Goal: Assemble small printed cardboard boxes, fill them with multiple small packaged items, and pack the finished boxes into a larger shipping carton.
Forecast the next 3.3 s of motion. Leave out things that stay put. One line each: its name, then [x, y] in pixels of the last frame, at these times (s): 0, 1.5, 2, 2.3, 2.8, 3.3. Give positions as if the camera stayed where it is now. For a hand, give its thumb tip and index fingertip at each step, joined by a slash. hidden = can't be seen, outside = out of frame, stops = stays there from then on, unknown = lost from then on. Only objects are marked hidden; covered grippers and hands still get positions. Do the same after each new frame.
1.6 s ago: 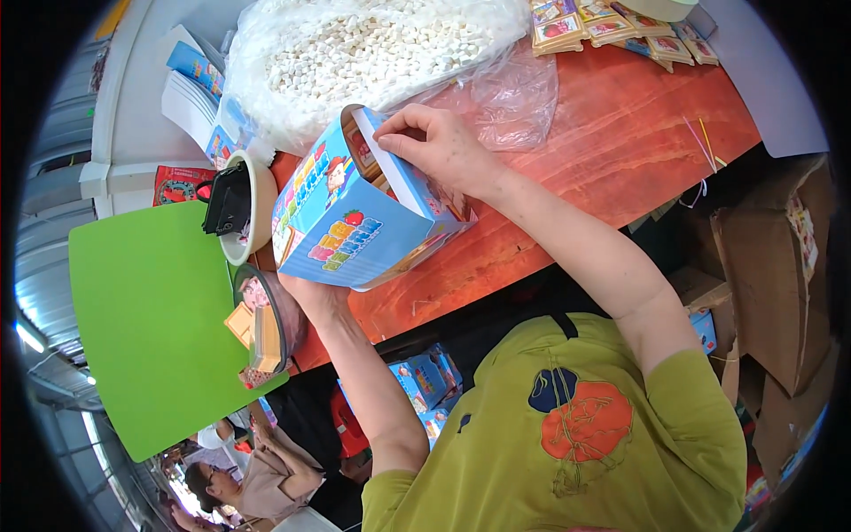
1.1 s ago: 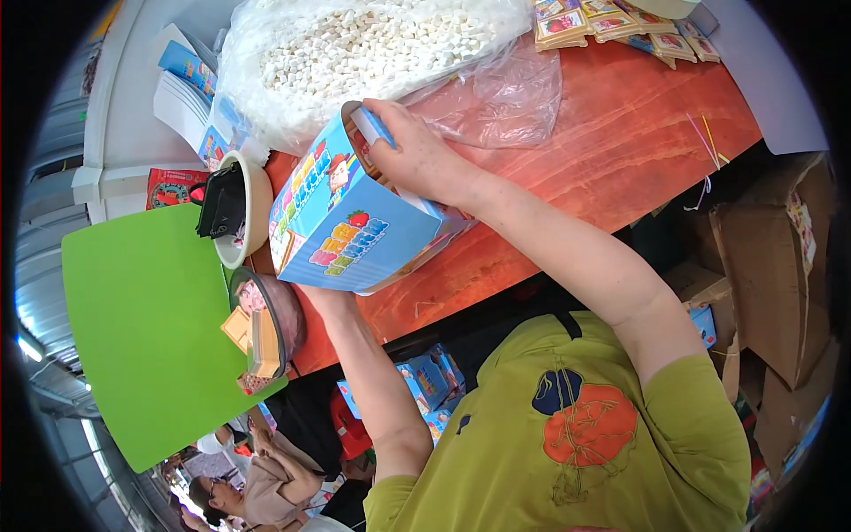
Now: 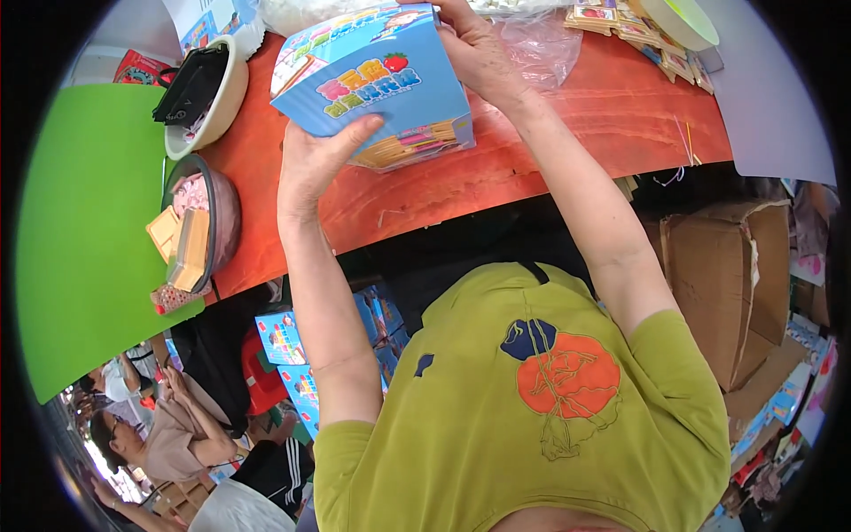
blue printed cardboard box: [370, 73] [372, 83] [380, 81] [385, 79] [379, 102] [396, 82]
left hand: [379, 117]/[353, 84] [382, 122]/[363, 91] [391, 130]/[374, 97] [393, 131]/[377, 96] [275, 107]/[350, 70] [342, 94]/[338, 62]
right hand: [435, 38]/[402, 2] [457, 120]/[457, 112] [463, 124]/[461, 111] [393, 56]/outside [388, 124]/[349, 69] [405, 139]/[371, 92]

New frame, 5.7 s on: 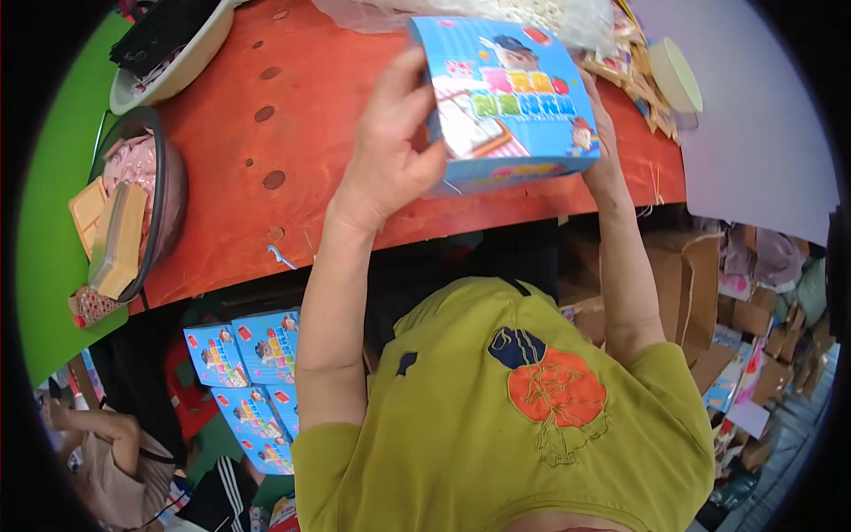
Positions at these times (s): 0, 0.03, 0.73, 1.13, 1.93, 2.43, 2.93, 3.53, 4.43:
blue printed cardboard box: [508, 104] [508, 103] [497, 111] [501, 112] [497, 126] [492, 129] [472, 125] stops
left hand: [459, 133]/[470, 84] [459, 131]/[469, 83] [374, 116]/[412, 81] [460, 132]/[432, 81] [476, 169]/[430, 95] [474, 177]/[421, 93] [470, 175]/[418, 97] [473, 181]/[408, 86] [502, 194]/[492, 181]
right hand: [568, 108]/[553, 75] [569, 107]/[553, 74] [587, 109]/[553, 73] [569, 135]/[549, 73] [575, 157]/[573, 69] [537, 171]/[573, 71] [514, 176]/[518, 128] [515, 172]/[537, 123] [516, 174]/[544, 115]

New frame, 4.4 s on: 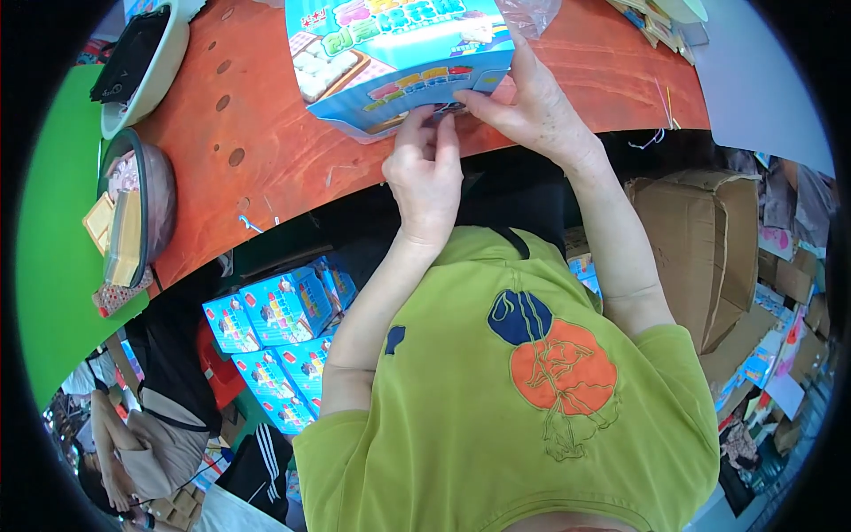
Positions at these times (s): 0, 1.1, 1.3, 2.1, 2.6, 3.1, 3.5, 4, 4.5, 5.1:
blue printed cardboard box: [399, 60] [391, 42] [393, 39] [390, 20] [380, 37] [378, 54] [356, 53] [355, 49] [387, 48] [500, 106]
left hand: [454, 124]/[442, 113] [366, 127]/[342, 94] [371, 122]/[354, 87] [388, 121]/[383, 82] [389, 116]/[357, 80] [330, 52]/[314, 6] [371, 123]/[325, 33] [414, 134]/[349, 53] [388, 141]/[320, 50] [438, 188]/[413, 98]
right hand: [461, 98]/[474, 27] [470, 94]/[474, 20] [469, 106]/[472, 20] [438, 104]/[454, 53] [352, 24]/outside [354, 23]/outside [359, 28]/outside [387, 0]/outside [474, 43]/[451, 32] [543, 151]/[514, 106]

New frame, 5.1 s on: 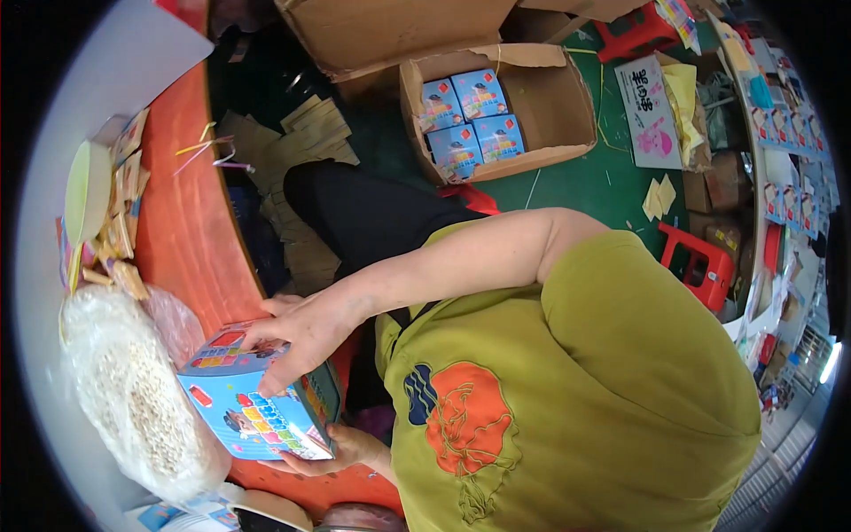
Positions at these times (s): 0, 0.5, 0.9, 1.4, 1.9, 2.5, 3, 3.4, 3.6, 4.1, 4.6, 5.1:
blue printed cardboard box: [259, 396] [337, 158] [368, 6] [354, 62] [460, 27] [556, 87] [546, 104] [536, 91] [529, 90] [540, 102] [523, 92] [523, 92]
left hand: [325, 425]/[275, 455] [385, 278]/[281, 278] [434, 159]/[352, 115] [435, 154]/[375, 121] [478, 143]/[433, 95] [241, 246]/[190, 223] [221, 320]/[183, 302] [218, 332]/[179, 312] [216, 342]/[176, 321] [215, 331]/[176, 308] [203, 339]/[169, 323] [203, 345]/[168, 330]
right hand: [273, 399]/[257, 342] [376, 186]/[324, 185] [448, 82]/[407, 88] [460, 73]/[424, 104] [500, 96]/[474, 106] [572, 115]/[572, 120] [546, 121]/[562, 111] [540, 102]/[554, 101] [539, 96]/[548, 100] [535, 115]/[544, 120] [515, 120]/[516, 124] [496, 149]/[500, 154]

